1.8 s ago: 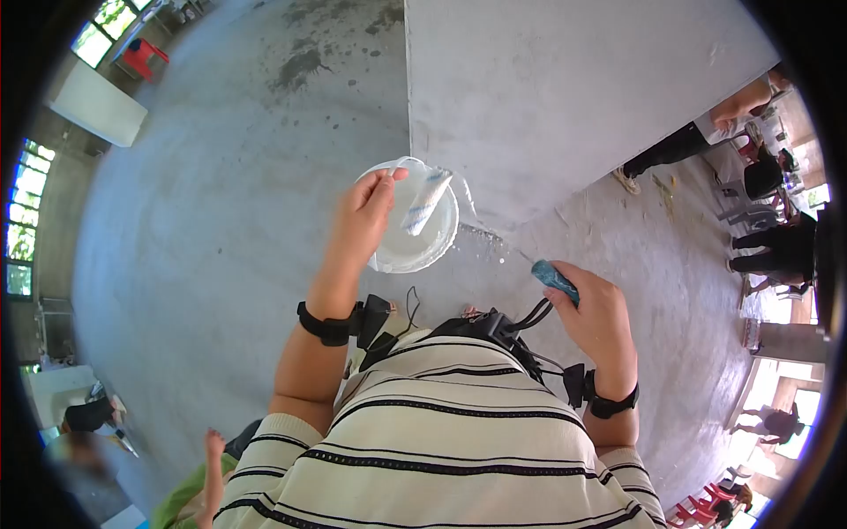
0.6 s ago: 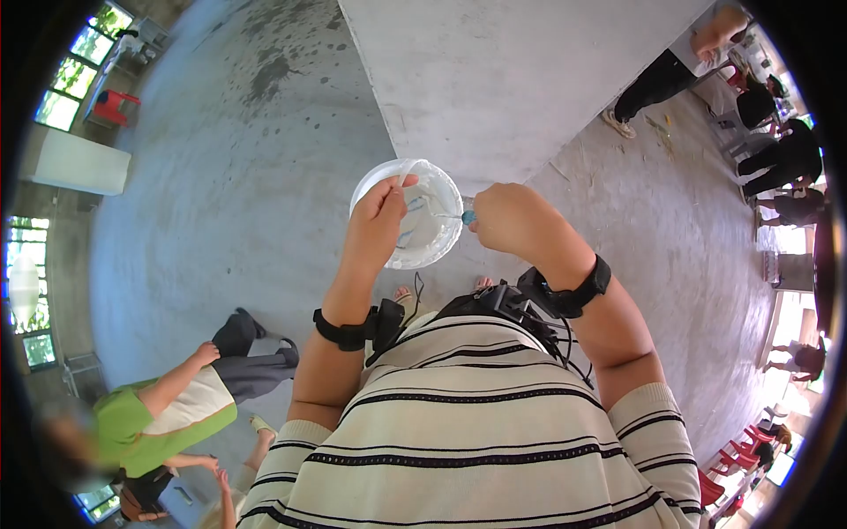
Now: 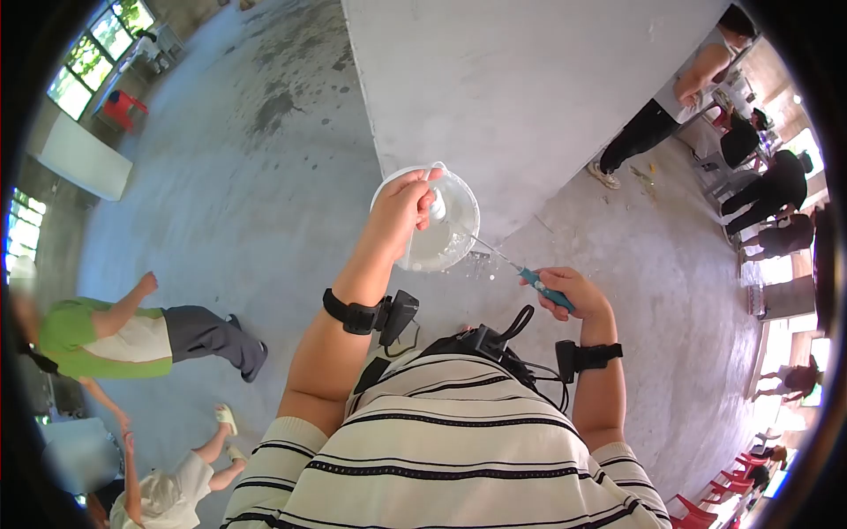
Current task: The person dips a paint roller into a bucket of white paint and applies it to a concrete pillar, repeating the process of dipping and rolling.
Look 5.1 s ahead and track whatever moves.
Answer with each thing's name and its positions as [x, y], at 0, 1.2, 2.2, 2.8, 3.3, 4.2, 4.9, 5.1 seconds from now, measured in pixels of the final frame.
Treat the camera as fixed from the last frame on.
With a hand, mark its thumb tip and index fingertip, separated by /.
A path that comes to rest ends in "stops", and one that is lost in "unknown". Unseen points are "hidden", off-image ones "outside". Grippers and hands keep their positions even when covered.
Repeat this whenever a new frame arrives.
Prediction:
white plastic paint bucket: [430, 220] [449, 209] [451, 208] stops
paint roller with blue handle: [487, 247] [506, 234] [506, 235] [507, 237] [507, 240] [512, 236] stops
left hand: [429, 179]/[445, 179] [435, 162]/[449, 156] [433, 163]/[447, 155] [434, 159]/[449, 151] stops
right hand: [542, 274]/[527, 284] [558, 279]/[536, 285] stops

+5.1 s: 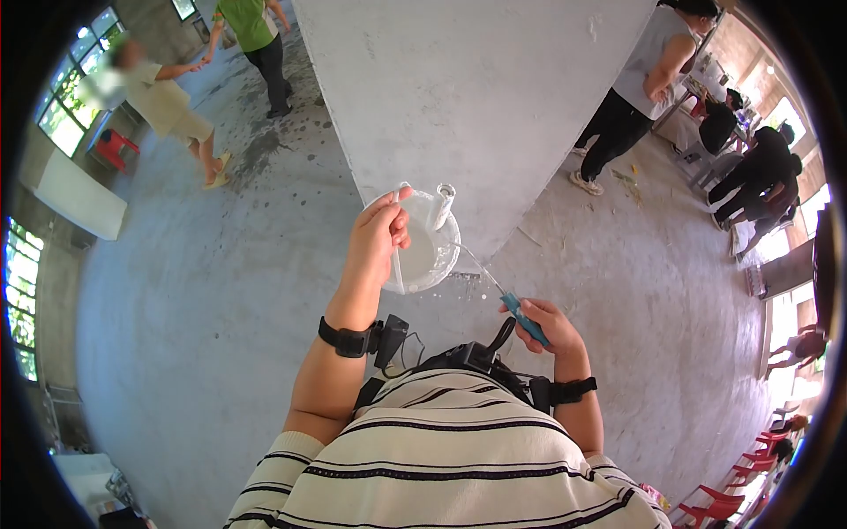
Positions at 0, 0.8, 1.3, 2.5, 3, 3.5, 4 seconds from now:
white plastic paint bucket: [414, 242] [414, 245] [410, 245] [306, 268] [233, 289] [240, 284] [240, 284]
paint roller with blue handle: [476, 262] [466, 267] [472, 255] [461, 71] [392, 56] [383, 55] [379, 72]
left hand: [395, 202]/[410, 195] [392, 207]/[402, 193] [385, 204]/[399, 194] [256, 247]/[272, 236] [201, 278]/[212, 268] [204, 274]/[215, 267] [205, 271]/[215, 263]
right hand: [525, 302]/[506, 313] [506, 312]/[507, 296] [519, 305]/[523, 287] [478, 155]/[479, 141] [388, 134]/[397, 125] [373, 132]/[381, 124] [367, 146]/[375, 136]

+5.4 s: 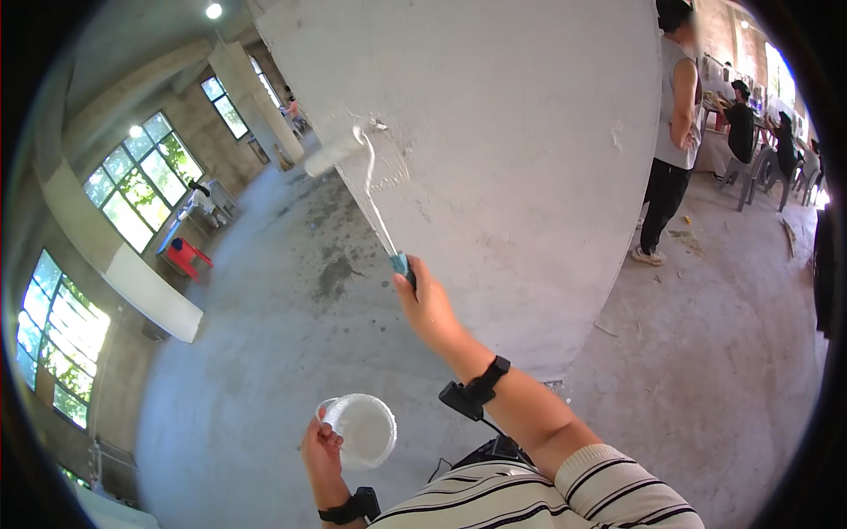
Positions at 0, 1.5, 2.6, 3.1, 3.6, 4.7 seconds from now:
white plastic paint bucket: [359, 431] [350, 428] [343, 426] stops
paint roller with blue handle: [372, 202] [415, 201] [364, 185] [409, 233] [421, 254] [443, 238]
right hand: [396, 275]/[403, 260] [437, 280]/[444, 261] [387, 261]/[399, 247] [431, 307]/[440, 295] [441, 321]/[450, 308] [456, 309]/[465, 297]

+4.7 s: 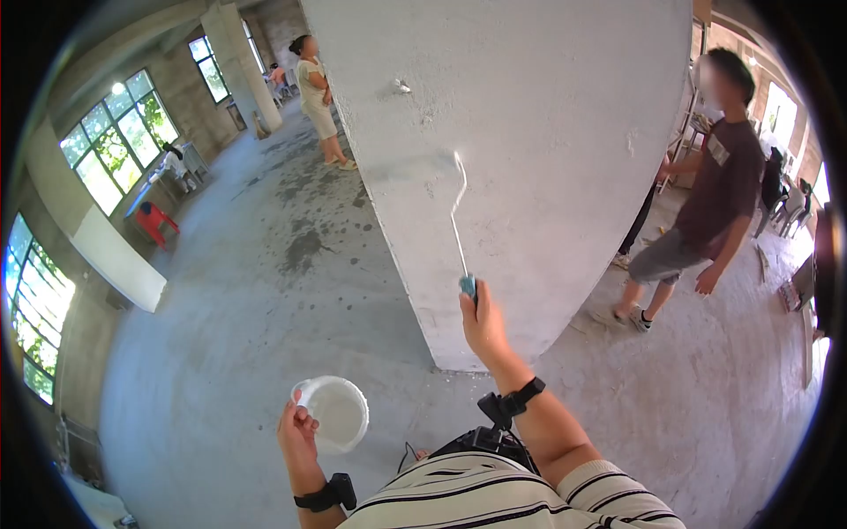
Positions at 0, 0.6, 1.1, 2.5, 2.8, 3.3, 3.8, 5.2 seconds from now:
white plastic paint bucket: [331, 414] [331, 414] [329, 414] [329, 414] [327, 413] [328, 409] [328, 413] [338, 397]
paint roller with blue handle: [454, 221] [436, 167] [406, 177] [402, 205] [443, 254] [457, 242] [494, 278] [529, 276]
left hand: [288, 402]/[299, 393] [287, 401]/[298, 392] [288, 402]/[297, 394] [286, 404]/[296, 395] [286, 402]/[296, 394] [286, 401]/[296, 392] [287, 401]/[296, 392] [291, 376]/[299, 367]
right hand: [463, 295]/[470, 283] [446, 257]/[450, 247] [423, 262]/[429, 251] [415, 280]/[424, 270] [453, 320]/[460, 313] [472, 310]/[480, 301] [499, 340]/[500, 335] [532, 336]/[524, 338]

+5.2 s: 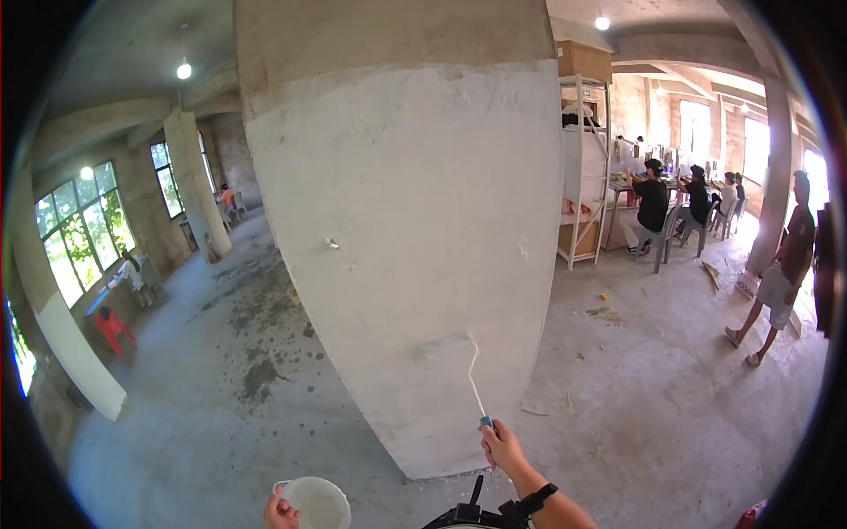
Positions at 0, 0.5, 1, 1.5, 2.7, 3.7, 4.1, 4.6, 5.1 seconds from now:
white plastic paint bucket: [315, 507] [306, 507] [301, 514] [298, 516] [304, 521] outside outside stops
paint roller with blue handle: [471, 378] [453, 356] [406, 179] [390, 145] [431, 224] [319, 157] [330, 131] [316, 169] [324, 178]
left hand: [267, 489]/[274, 481] [277, 488]/[283, 479] [263, 502]/[268, 494] [273, 511]/[272, 505] [268, 512]/[270, 504] [253, 523]/[258, 515] stops
right hand: [485, 427]/[479, 431] [465, 408]/[459, 412] [428, 281]/[432, 240] [401, 235]/[409, 204] [457, 311]/[457, 290] [347, 241]/[357, 198] [402, 214]/[378, 166] [384, 251]/[349, 200] [403, 239]/[360, 202]

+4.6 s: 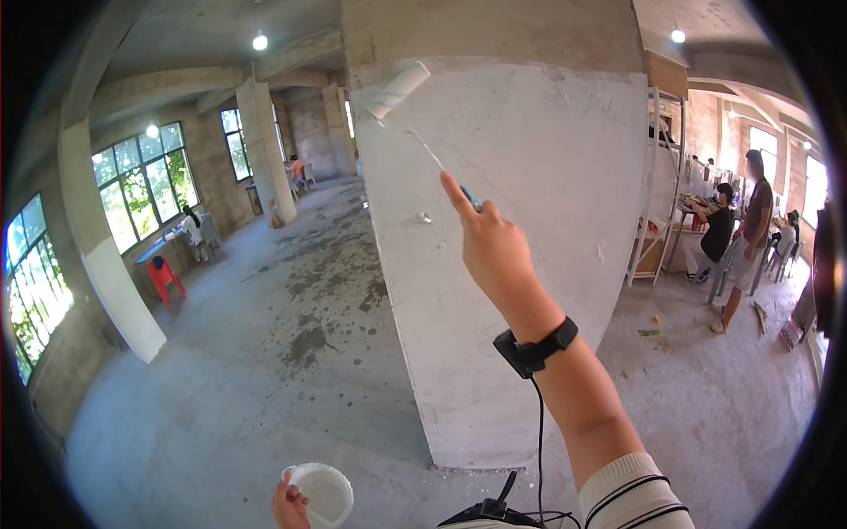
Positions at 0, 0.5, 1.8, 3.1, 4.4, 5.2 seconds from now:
white plastic paint bucket: [319, 496] [319, 501] [354, 481] [327, 494] [412, 455] [410, 462]
paint roller with blue handle: [422, 144] [433, 153] [666, 126] [494, 112] [509, 434] [438, 464]
left hand: [282, 482]/[288, 475] [281, 484]/[288, 478] [316, 464]/[324, 459] [298, 475]/[304, 470] [385, 435]/[396, 428] [398, 444]/[408, 438]
right hand: [478, 233]/[453, 179] [502, 223]/[466, 181] [739, 151]/[707, 120] [581, 125]/[541, 97] [568, 454]/[568, 439] [469, 466]/[473, 457]

